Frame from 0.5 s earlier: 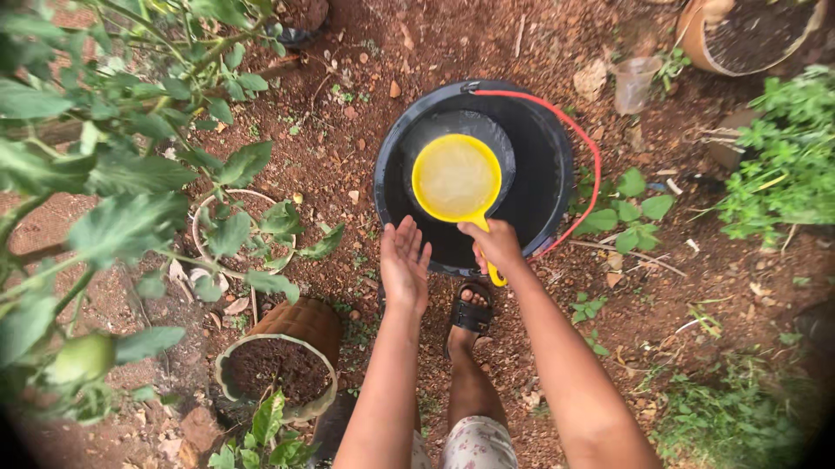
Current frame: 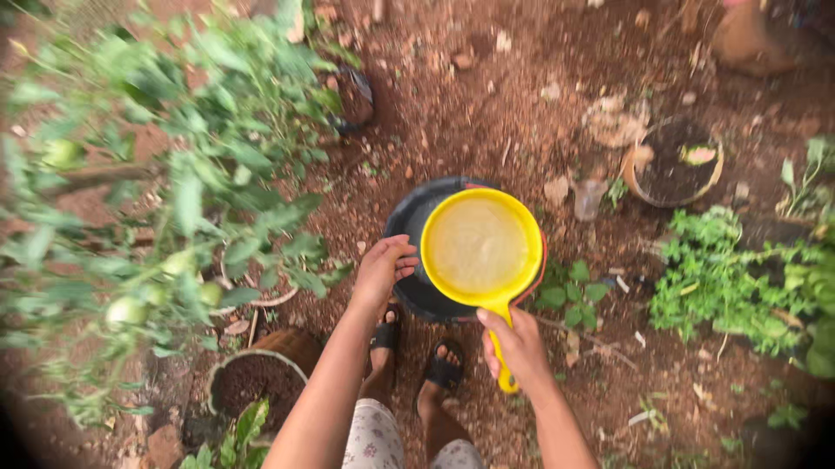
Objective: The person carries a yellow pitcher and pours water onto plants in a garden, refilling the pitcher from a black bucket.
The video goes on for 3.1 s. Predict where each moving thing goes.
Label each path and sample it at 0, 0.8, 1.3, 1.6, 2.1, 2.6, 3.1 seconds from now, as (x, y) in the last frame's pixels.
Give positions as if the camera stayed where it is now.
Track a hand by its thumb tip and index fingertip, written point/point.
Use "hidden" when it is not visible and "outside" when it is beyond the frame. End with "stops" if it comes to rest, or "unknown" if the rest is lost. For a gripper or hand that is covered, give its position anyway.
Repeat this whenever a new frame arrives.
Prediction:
yellow plastic pitcher with handle: (481, 249) outside outside outside outside (206, 200) outside
left hand: (401, 245)/(406, 237) (349, 5)/(361, 12) (333, 26)/(339, 20) (347, 14)/(353, 13) (371, 63)/(384, 51) (79, 434)/(105, 393) outside
right hand: (483, 313)/(486, 325) (410, 52)/(417, 81) (390, 11)/(398, 38) (415, 12)/(420, 37) (588, 117)/(582, 147) (453, 433)/(436, 415) outside

